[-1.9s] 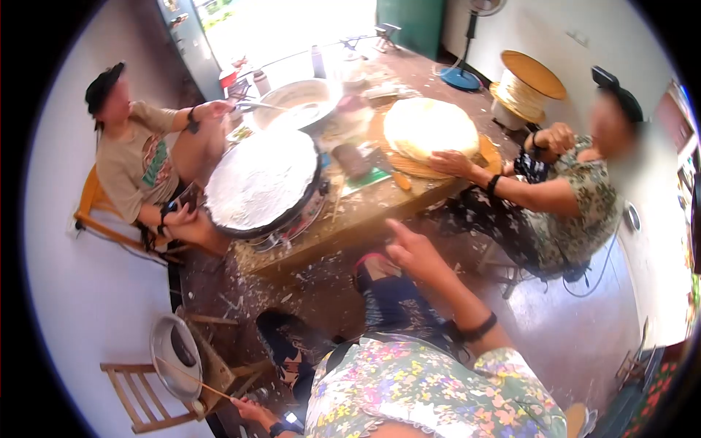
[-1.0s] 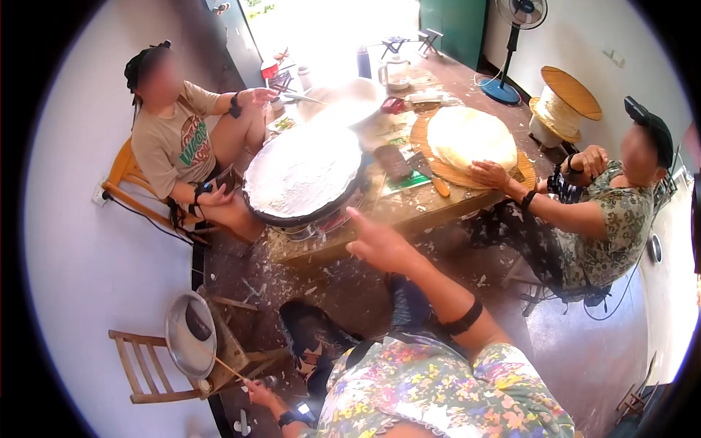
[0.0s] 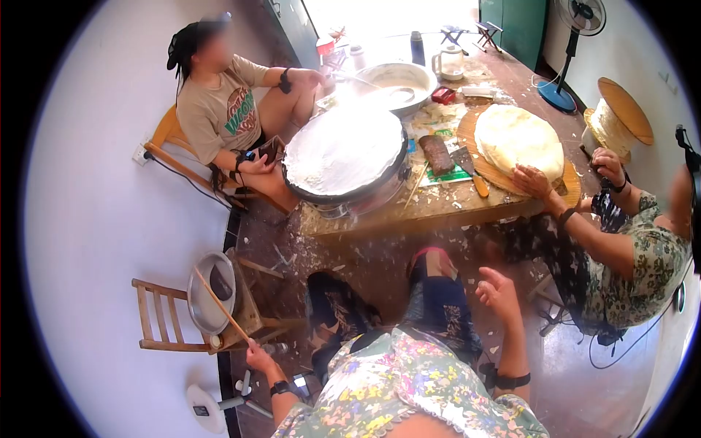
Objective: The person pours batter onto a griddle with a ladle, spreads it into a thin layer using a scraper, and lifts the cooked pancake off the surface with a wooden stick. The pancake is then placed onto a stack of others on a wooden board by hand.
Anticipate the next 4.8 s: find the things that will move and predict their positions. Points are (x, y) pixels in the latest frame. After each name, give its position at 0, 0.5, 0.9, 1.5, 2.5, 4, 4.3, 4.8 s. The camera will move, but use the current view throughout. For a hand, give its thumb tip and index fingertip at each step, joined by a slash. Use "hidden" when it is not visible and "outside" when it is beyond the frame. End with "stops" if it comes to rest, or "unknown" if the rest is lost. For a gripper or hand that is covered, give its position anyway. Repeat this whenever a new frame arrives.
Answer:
long flat wooden stick: (225, 309) (230, 309) (227, 300) (223, 316) (230, 323) (259, 214) (261, 202) (265, 207)
left hand: (247, 338)/(257, 344) (251, 342)/(259, 350) (250, 335)/(260, 341) (246, 346)/(254, 348) (251, 352)/(259, 354) (248, 261)/(245, 249) (246, 247)/(244, 234) (244, 255)/(244, 242)
right hand: (479, 284)/(478, 270) (462, 263)/(457, 250) (473, 266)/(467, 254) (450, 304)/(445, 287) (447, 300)/(436, 284) (276, 219)/(267, 193) (271, 206)/(267, 183) (267, 210)/(272, 191)

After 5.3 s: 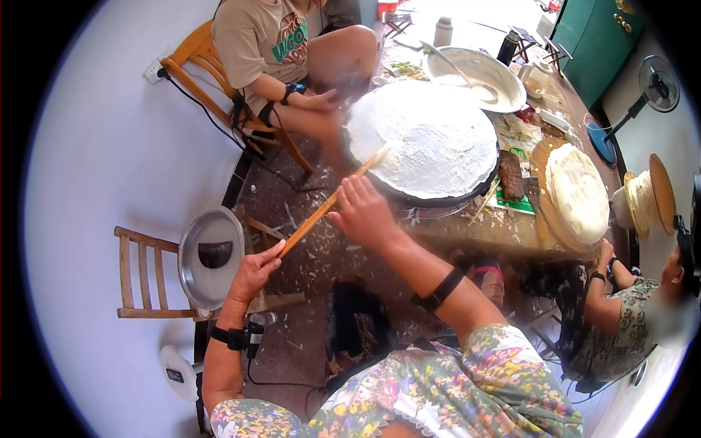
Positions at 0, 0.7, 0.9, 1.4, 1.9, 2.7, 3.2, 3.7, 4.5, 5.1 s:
long flat wooden stick: (329, 204) (374, 232) (389, 241) (405, 259) (402, 247) (406, 236) (353, 213) (335, 201) (434, 250) (390, 217)
left hand: (279, 261)/(282, 240) (320, 292)/(322, 269) (335, 304)/(338, 282) (370, 329)/(374, 307) (369, 317)/(362, 298) (372, 317)/(375, 287) (331, 290)/(328, 258) (321, 273)/(316, 244) (397, 317)/(397, 293) (360, 287)/(355, 265)
right hand: (332, 212)/(343, 185) (382, 239)/(391, 213) (394, 247)/(402, 222) (405, 253)/(416, 225) (405, 247)/(413, 219) (373, 227)/(378, 185) (321, 201)/(325, 166) (302, 189)/(305, 159) (409, 220)/(420, 180) unknown

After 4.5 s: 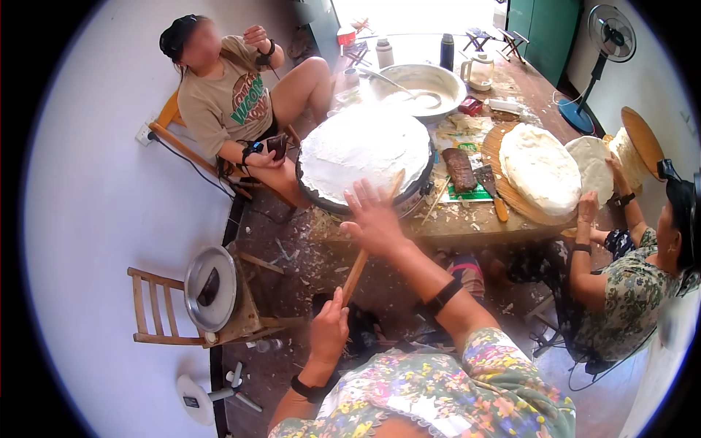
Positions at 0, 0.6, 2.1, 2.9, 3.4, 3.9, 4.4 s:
long flat wooden stick: (367, 246) (328, 226) (369, 233) (302, 209) (293, 216) (374, 228) (347, 206)
left hand: (344, 308)/(339, 287) (311, 286)/(305, 269) (344, 300)/(343, 274) (293, 265)/(287, 244) (291, 281)/(282, 257) (342, 292)/(344, 265) (320, 268)/(321, 242)

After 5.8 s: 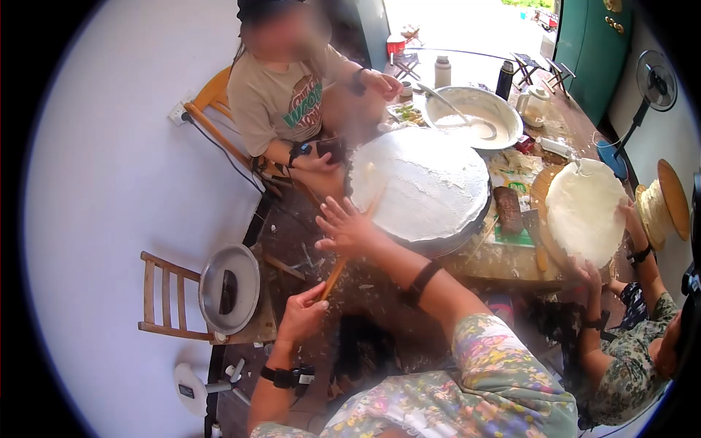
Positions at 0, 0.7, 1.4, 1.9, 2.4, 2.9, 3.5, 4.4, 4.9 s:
long flat wooden stick: (348, 251) (336, 224) (385, 263) (382, 278) (409, 259) (411, 266) (443, 207) (436, 225) (427, 214)
left hand: (328, 302)/(325, 282) (299, 268)/(304, 255) (340, 310)/(346, 293) (348, 332)/(358, 317) (375, 307)/(379, 289) (370, 314)/(380, 300) (402, 251)/(408, 241) (396, 272)/(401, 260) (408, 233)/(413, 228)
right hand: (318, 246)/(318, 217) (324, 232)/(339, 215) (375, 270)/(387, 253) (369, 288)/(380, 259) (403, 262)/(417, 239) (398, 276)/(417, 242) (434, 212)/(453, 182) (429, 232)/(447, 200) (438, 199)/(452, 178)

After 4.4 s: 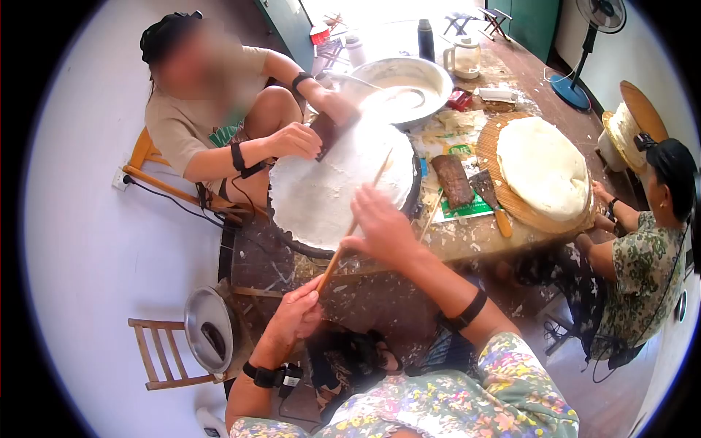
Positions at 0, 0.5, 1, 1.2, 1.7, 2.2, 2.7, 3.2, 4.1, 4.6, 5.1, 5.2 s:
long flat wooden stick: (350, 231) (343, 219) (379, 233) (366, 248) (352, 260) (299, 264) (296, 262) (338, 265) (356, 253) (371, 265) (365, 250) (362, 250)
left hand: (317, 293)/(325, 276) (321, 248)/(331, 238) (348, 291)/(355, 271) (344, 306)/(350, 287) (338, 304)/(347, 288) (290, 292)/(298, 277) (291, 310)/(292, 293) (323, 318)/(326, 297) (333, 319)/(328, 299) (359, 327)/(355, 299) (363, 315)/(354, 289) (362, 316)/(353, 290)
right hand: (344, 241)/(357, 199) (352, 198)/(366, 168) (377, 231)/(391, 190) (363, 245)/(376, 202) (351, 258)/(360, 202) (295, 250)/(291, 202) (299, 264)/(298, 217) (337, 268)/(345, 217) (351, 260)/(363, 216) (374, 261)/(382, 214) (363, 250)/(366, 200) (360, 253)/(359, 202)

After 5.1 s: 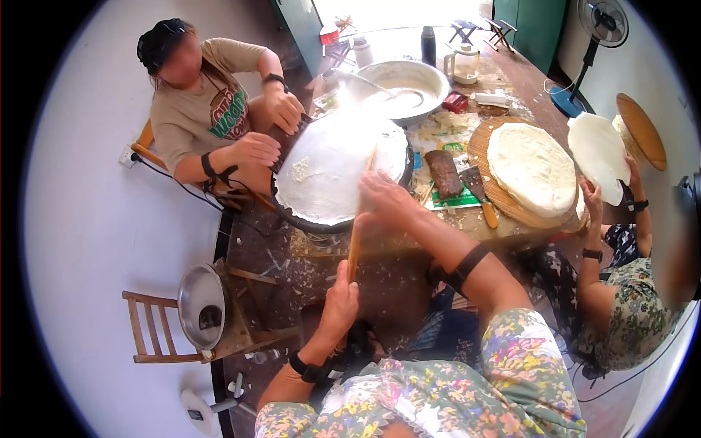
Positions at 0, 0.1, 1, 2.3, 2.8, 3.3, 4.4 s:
long flat wooden stick: (358, 224) (355, 224) (341, 241) (357, 216) (352, 242) (338, 218) (347, 245)
left hand: (352, 284)/(345, 260) (351, 285)/(344, 260) (346, 306)/(335, 284) (334, 274)/(330, 244) (331, 304)/(327, 278) (316, 283)/(314, 256) (317, 313)/(319, 286)
right hand: (356, 225)/(362, 181) (353, 227)/(355, 183) (339, 246)/(337, 200) (359, 210)/(373, 175) (349, 241)/(363, 201) (334, 231)/(342, 200) (343, 262)/(351, 233)

